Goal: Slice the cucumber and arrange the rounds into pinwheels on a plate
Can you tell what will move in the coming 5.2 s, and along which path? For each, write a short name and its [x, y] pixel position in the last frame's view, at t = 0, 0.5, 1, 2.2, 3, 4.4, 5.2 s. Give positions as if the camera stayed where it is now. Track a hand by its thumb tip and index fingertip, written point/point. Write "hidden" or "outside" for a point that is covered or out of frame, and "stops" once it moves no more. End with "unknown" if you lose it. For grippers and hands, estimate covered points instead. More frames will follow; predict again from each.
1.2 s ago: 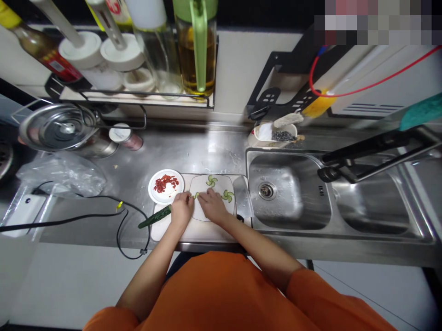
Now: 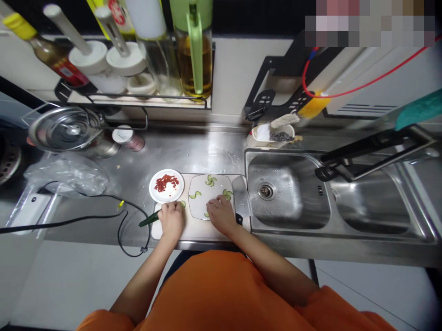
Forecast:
thin cucumber slice: [182, 204] [183, 204] [193, 203] [196, 197] stops
left hand: [182, 208]/[181, 206] [181, 206]/[180, 206] [193, 207]/[192, 207] [192, 192]/[192, 189] [192, 190]/[194, 188] [175, 191]/[177, 189] [170, 189]/[170, 189]
right hand: [210, 208]/[208, 209] [207, 211]/[206, 211] [198, 204]/[196, 204] [199, 199]/[198, 203] [200, 198]/[199, 201] [208, 206]/[206, 208] [221, 218]/[218, 221]

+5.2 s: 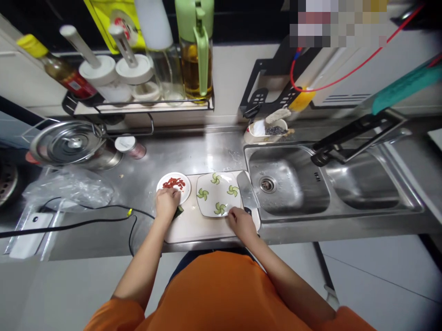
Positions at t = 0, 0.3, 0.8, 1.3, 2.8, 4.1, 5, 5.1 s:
small red chili piece: hidden [181, 189] [199, 194] [203, 194] [203, 194] hidden hidden hidden
small red chili piece: hidden hidden hidden hidden [181, 187] [217, 180] stops
left hand: [177, 192]/[177, 192] [178, 189]/[180, 190] [198, 195]/[198, 195] [203, 194]/[203, 197] [182, 186]/[183, 186] [213, 181]/[213, 180] stops
right hand: [232, 214]/[229, 216] [230, 213]/[227, 217] [226, 210]/[225, 213] [223, 208]/[221, 210] [225, 203]/[223, 206] [221, 180]/[219, 182] stops

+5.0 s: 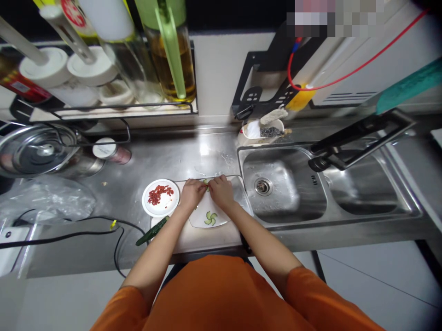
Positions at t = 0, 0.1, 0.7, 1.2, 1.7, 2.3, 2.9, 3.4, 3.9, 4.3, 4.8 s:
left hand: [205, 186]/[206, 186] [205, 186]/[207, 186] [205, 186]/[206, 186] [204, 186]/[206, 186] [204, 186]/[205, 187] [205, 187]/[206, 186] [205, 186]/[207, 186] [205, 186]/[207, 186] [204, 186]/[205, 186] [171, 192]/[173, 191] [166, 195]/[168, 194]
right hand: [210, 185]/[210, 186] [210, 185]/[210, 186] [210, 185]/[210, 186] [211, 186]/[211, 186] [211, 186]/[211, 188] [211, 185]/[211, 186] [210, 184]/[210, 185] [211, 184]/[210, 185] [212, 185]/[210, 185] [215, 197]/[214, 198] [213, 216]/[213, 218]

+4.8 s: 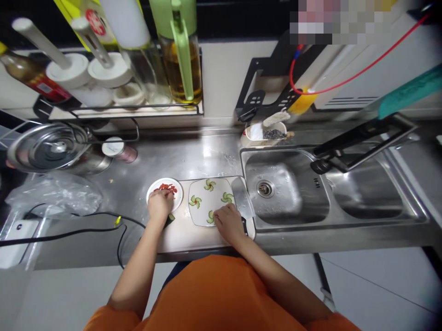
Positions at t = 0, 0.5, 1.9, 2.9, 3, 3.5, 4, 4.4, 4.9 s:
small red chili piece: hidden [184, 194] [230, 198] stops
small red chili piece: hidden hidden hidden hidden hidden hidden hidden [187, 197] [213, 217]
left hand: [170, 193]/[171, 192] [181, 196]/[182, 197] [229, 199]/[229, 199] [227, 198]/[228, 199] [227, 198]/[228, 198] [196, 199]/[197, 199] [174, 192]/[174, 192] [184, 200]/[185, 200] [212, 220]/[212, 221]
right hand: [216, 215]/[215, 217] [223, 214]/[222, 215] [231, 200]/[229, 201] [232, 200]/[231, 201] [232, 200]/[231, 201] [229, 206]/[228, 207] [220, 212]/[220, 214] [221, 212]/[220, 213] [217, 218]/[216, 218]

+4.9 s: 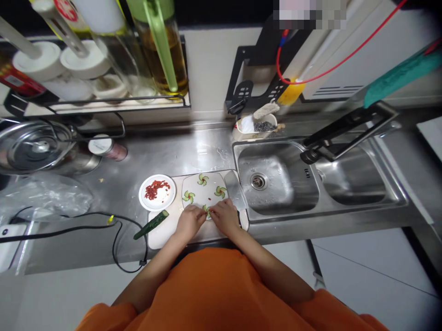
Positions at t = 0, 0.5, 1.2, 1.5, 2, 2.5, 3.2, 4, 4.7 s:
left hand: [206, 214]/[206, 215] [206, 213]/[206, 215] [206, 213]/[206, 215] [206, 213]/[206, 214] [200, 210]/[203, 208] [201, 209]/[209, 206] [202, 208]/[206, 206] [186, 196]/[188, 195] [178, 207]/[178, 202]
right hand: [210, 211]/[210, 212] [210, 211]/[210, 213] [210, 210]/[211, 213] [210, 211]/[210, 212] [213, 210]/[212, 211] [214, 210]/[212, 210] [216, 209]/[213, 209] [222, 207]/[220, 208] [232, 203]/[228, 202]

